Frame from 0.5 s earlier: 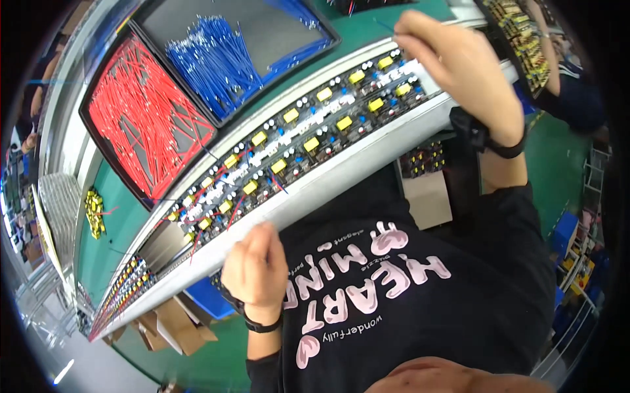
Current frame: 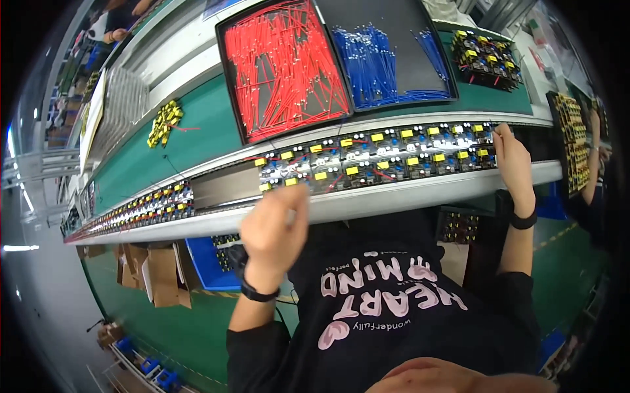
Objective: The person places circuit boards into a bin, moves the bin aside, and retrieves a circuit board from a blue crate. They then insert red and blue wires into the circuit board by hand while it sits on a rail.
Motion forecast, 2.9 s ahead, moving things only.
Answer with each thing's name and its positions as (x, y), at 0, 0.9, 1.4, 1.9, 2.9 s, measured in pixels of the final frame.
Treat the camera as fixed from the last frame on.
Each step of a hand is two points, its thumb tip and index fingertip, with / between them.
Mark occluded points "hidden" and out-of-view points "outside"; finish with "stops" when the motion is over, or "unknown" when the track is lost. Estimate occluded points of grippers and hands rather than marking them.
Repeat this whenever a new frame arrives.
black circuit board panel with yellow components: (379, 158) (342, 165) stops
short blue wire: (495, 127) (458, 109) (366, 120) (363, 122) hidden
short red wire: hidden hidden (252, 152) (337, 136) (341, 140)
left hand: (301, 194)/(301, 189) (285, 92)/(287, 85) (261, 146)/(257, 140) (338, 139)/(342, 126) (344, 141)/(346, 135)
right hand: (495, 133)/(498, 135) (457, 118)/(456, 110) (368, 121)/(367, 115) (371, 122)/(375, 115) (402, 70)/(415, 66)

